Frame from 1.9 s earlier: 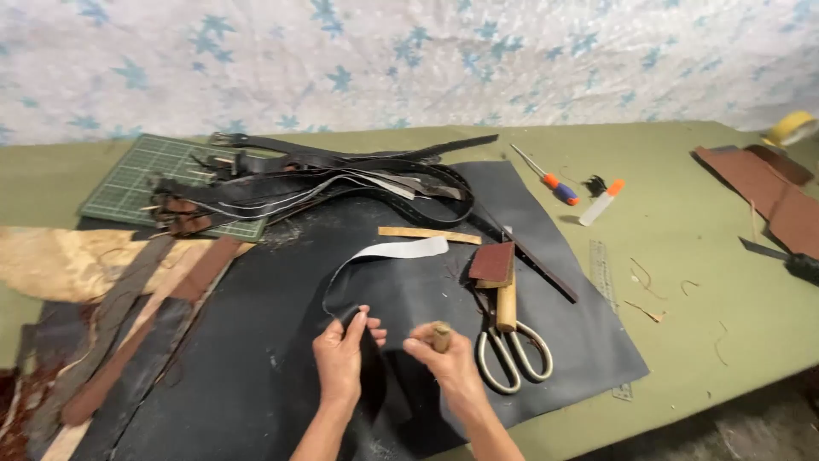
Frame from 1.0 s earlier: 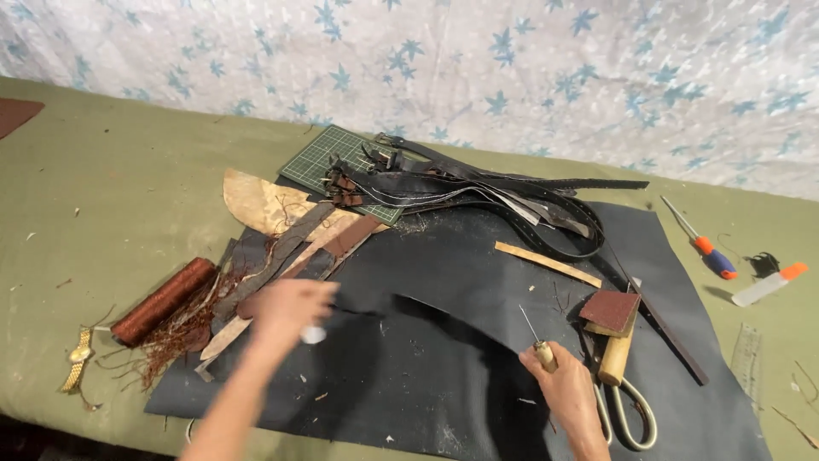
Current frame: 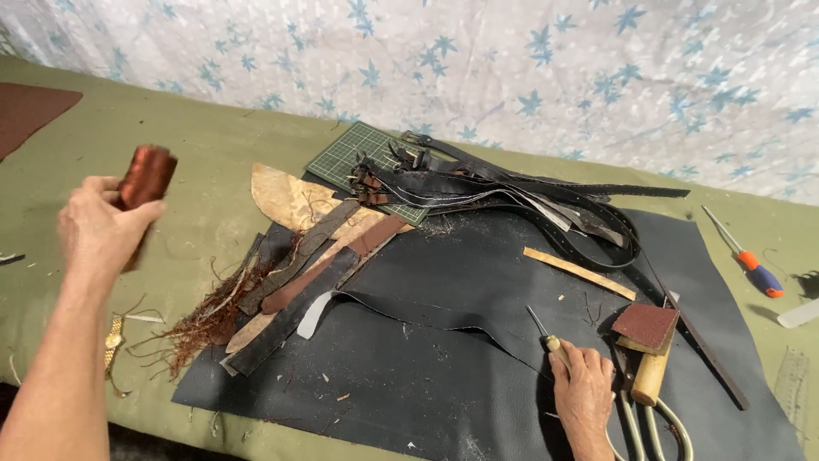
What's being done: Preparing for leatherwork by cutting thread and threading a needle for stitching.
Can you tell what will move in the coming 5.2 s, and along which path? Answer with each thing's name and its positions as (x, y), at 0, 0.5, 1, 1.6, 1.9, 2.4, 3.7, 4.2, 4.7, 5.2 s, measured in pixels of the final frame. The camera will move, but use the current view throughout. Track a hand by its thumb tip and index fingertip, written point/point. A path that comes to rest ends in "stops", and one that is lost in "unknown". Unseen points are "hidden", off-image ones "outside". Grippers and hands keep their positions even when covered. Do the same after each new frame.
wooden-handled awl: (554, 347) (580, 340) (580, 340) (580, 340) (580, 340) (580, 340) (580, 340) (580, 340) (580, 340) (593, 325)
spool of reddish-brown thread: (142, 195) (424, 281) (463, 281) (495, 348) (470, 315) (458, 331) (403, 280) stops
left hand: (158, 208)/(117, 184) (430, 270)/(424, 264) (465, 268)/(453, 267) (507, 350)/(502, 347) (477, 306)/(483, 298) (462, 340)/(482, 312) (411, 264)/(400, 256) (408, 260)/(393, 254) (409, 261)/(394, 255) (413, 263)/(404, 256)
right hand: (554, 360)/(563, 342) (480, 310)/(478, 285) (491, 314)/(496, 326) (569, 296)/(562, 301) (625, 307)/(616, 313) (692, 336)/(682, 339) (676, 321)/(664, 323) (666, 321)/(657, 321) (584, 329)/(597, 316) (588, 334)/(616, 314)

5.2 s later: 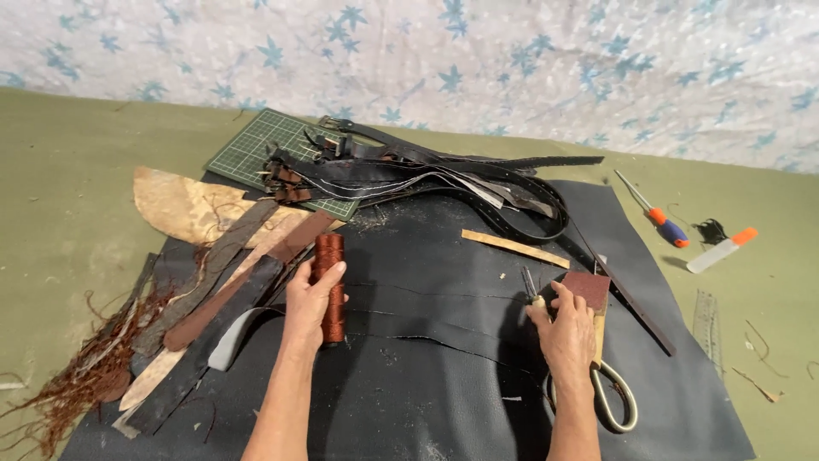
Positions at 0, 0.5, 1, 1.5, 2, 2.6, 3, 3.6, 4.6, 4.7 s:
wooden-handled awl: (537, 302) (545, 319) (545, 319) (545, 319) (534, 296) stops
spool of reddish-brown thread: (330, 288) (283, 345) (266, 320) (248, 332) (242, 328) (205, 312) (199, 270) (240, 310) (167, 279) (176, 274)
left hand: (344, 263)/(334, 256) (289, 313)/(277, 306) (272, 288)/(273, 293) (261, 304)/(256, 298) (258, 298)/(244, 282) (225, 288)/(222, 273) (219, 292)/(179, 270) (266, 299)/(261, 280) (184, 316)/(163, 271) (176, 308)/(166, 259)
right hand: (532, 308)/(555, 284) (551, 312)/(549, 306) (524, 362)/(523, 341) (524, 357)/(524, 340) (529, 319)/(540, 300) (530, 311)/(522, 310) (580, 307)/(578, 311) (512, 355)/(519, 363) (535, 342)/(539, 346) (542, 340)/(545, 348)

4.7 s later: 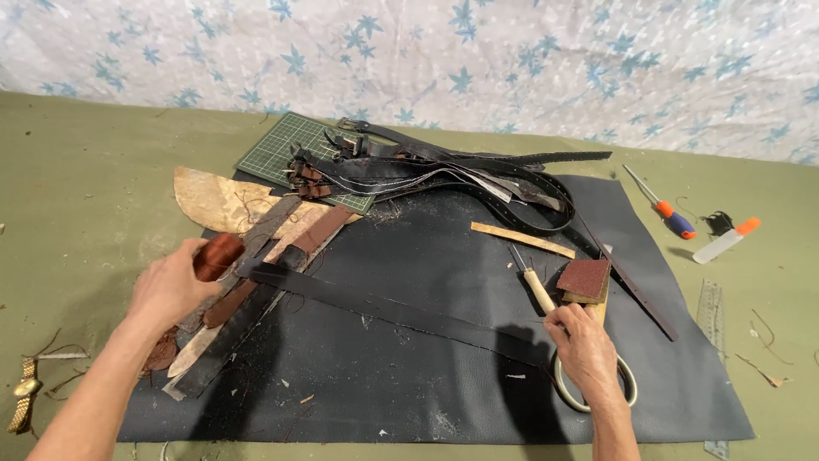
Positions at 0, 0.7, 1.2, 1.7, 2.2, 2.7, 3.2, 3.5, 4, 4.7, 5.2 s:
black leather strip with white backing: (390, 311) (389, 310) (382, 308) (381, 307) (380, 304) (382, 300) (392, 295) (426, 328) stops
spool of reddish-brown thread: (215, 260) (224, 241) (202, 263) (202, 253) (204, 252) (220, 240) (222, 229) (250, 214) (406, 254) (433, 310) (407, 284)
left hand: (216, 290)/(206, 247) (236, 260)/(204, 238) (230, 272)/(214, 255) (225, 259)/(204, 233) (225, 242)/(217, 233) (237, 236)/(219, 225) (237, 232)/(219, 218) (270, 216)/(251, 189) (404, 268)/(385, 219) (436, 343)/(424, 272) (416, 320)/(391, 251)
right hand: (547, 324)/(550, 332) (561, 338)/(564, 352) (555, 342)/(559, 351) (555, 344)/(563, 350) (561, 339)/(563, 348) (556, 341)/(561, 347) (553, 342)/(560, 350) (546, 315)/(548, 301) (391, 297)/(384, 270) (447, 270)/(449, 273) (497, 235)/(500, 243)

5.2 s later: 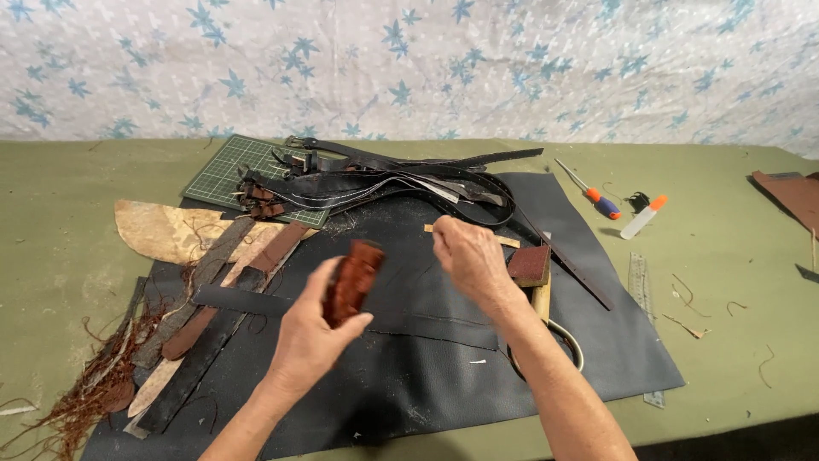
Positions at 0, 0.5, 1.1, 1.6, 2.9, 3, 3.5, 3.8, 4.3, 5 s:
spool of reddish-brown thread: (352, 284) (266, 311) (294, 344) (330, 339) stops
length of reddish-brown thread: hidden hidden (601, 166) (640, 168) (492, 196) (491, 199) (477, 213) (476, 220) (469, 246) (444, 253)
left hand: (371, 320)/(341, 258) (276, 292)/(271, 302) (298, 299)/(264, 295) (340, 300)/(318, 286) (494, 197)/(494, 197) (493, 200)/(492, 197) (489, 235)/(476, 216) (416, 254)/(417, 251) (351, 292)/(356, 295) (310, 300)/(312, 304)
right hand: (439, 233)/(443, 240) (490, 184)/(487, 190) (686, 125)/(668, 137) (711, 140)/(701, 140) (498, 208)/(494, 202) (491, 215)/(485, 205) (500, 184)/(494, 184) (549, 171)/(549, 170) (605, 183)/(603, 188) (586, 198)/(583, 201)

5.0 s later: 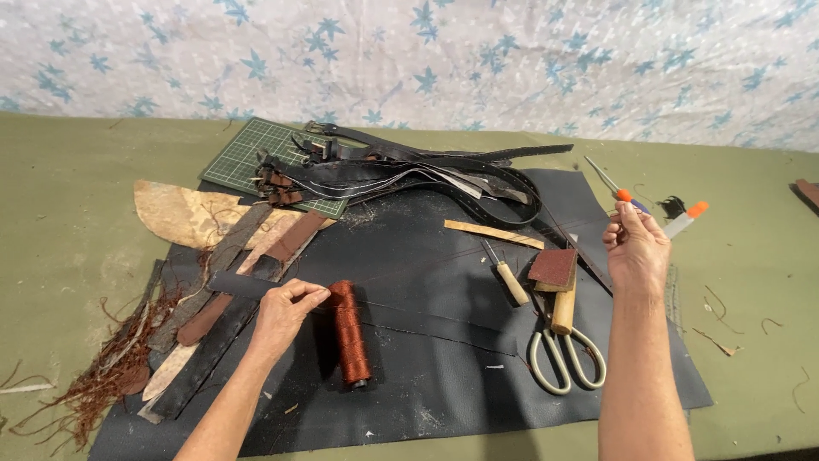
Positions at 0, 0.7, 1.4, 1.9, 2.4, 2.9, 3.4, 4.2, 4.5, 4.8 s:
large metal scissors: (553, 336) (553, 336) (551, 340) (538, 359) (361, 403) (335, 375) (326, 348) (325, 346) (323, 359) (384, 444)
length of reddish-brown thread: (467, 254) (373, 289) (398, 283) (389, 282) (388, 280) (379, 282) (375, 282) (378, 281) (371, 284) (374, 289)
left hand: (326, 293)/(328, 297) (296, 307)/(301, 315) (297, 302)/(304, 307) (287, 300)/(293, 304) (285, 302)/(291, 309) (278, 308)/(285, 316) (276, 315)/(286, 321) (262, 315)/(269, 321) (249, 315)/(258, 320) (252, 317)/(256, 325)
right hand: (623, 204)/(620, 207) (457, 257)/(477, 237) (558, 369)/(572, 340) (535, 409)/(546, 344) (367, 386)/(338, 424) (343, 341)/(316, 384) (336, 318)/(309, 360) (340, 317)/(309, 364) (327, 333)/(300, 381) (374, 454)/(367, 454)

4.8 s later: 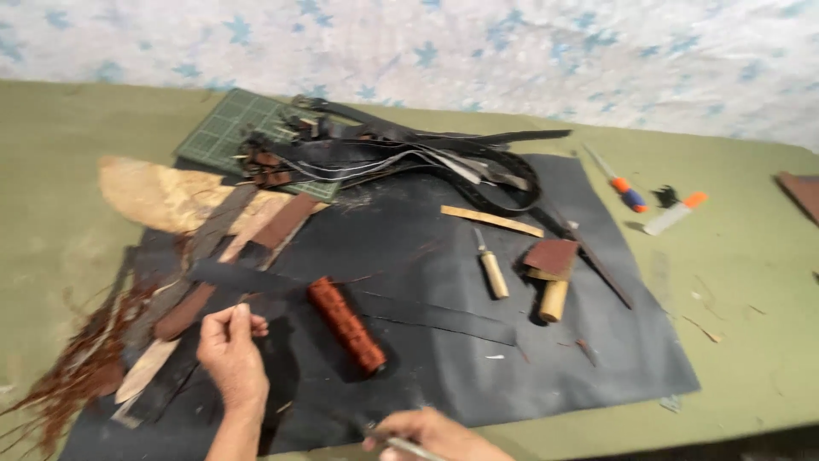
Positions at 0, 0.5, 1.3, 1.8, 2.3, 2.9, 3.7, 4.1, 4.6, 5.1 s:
black leather strip with white backing: (361, 303) (361, 303) (361, 303) (361, 303) (361, 303) (361, 303) (392, 295) (383, 248) (472, 273) (446, 303)
spool of reddish-brown thread: (346, 325) (346, 325) (342, 331) (151, 250) (95, 273) (122, 294) stops
large metal scissors: (390, 443) (601, 316) (614, 319) stops
length of reddish-brown thread: (371, 277) (389, 274) (433, 251) (417, 264) (418, 262) (419, 268) (433, 281) (442, 290) hidden hidden
left hand: (239, 307)/(244, 316) (294, 303)/(299, 305) (365, 329)/(311, 295) (181, 280)/(120, 224) (112, 293)/(79, 241) (288, 278)/(275, 249) (372, 303)/(387, 286) (359, 232)/(360, 229) (448, 267)/(454, 264) (424, 303)/(414, 313)
right hand: (378, 452)/(369, 451) (591, 322)/(611, 310) (476, 258)/(462, 273) (464, 261)/(454, 275) (461, 261)/(451, 277) (473, 257)/(461, 275) (599, 236)/(569, 253) (469, 250)/(462, 267) (542, 248)/(463, 253) (457, 284)/(459, 291)

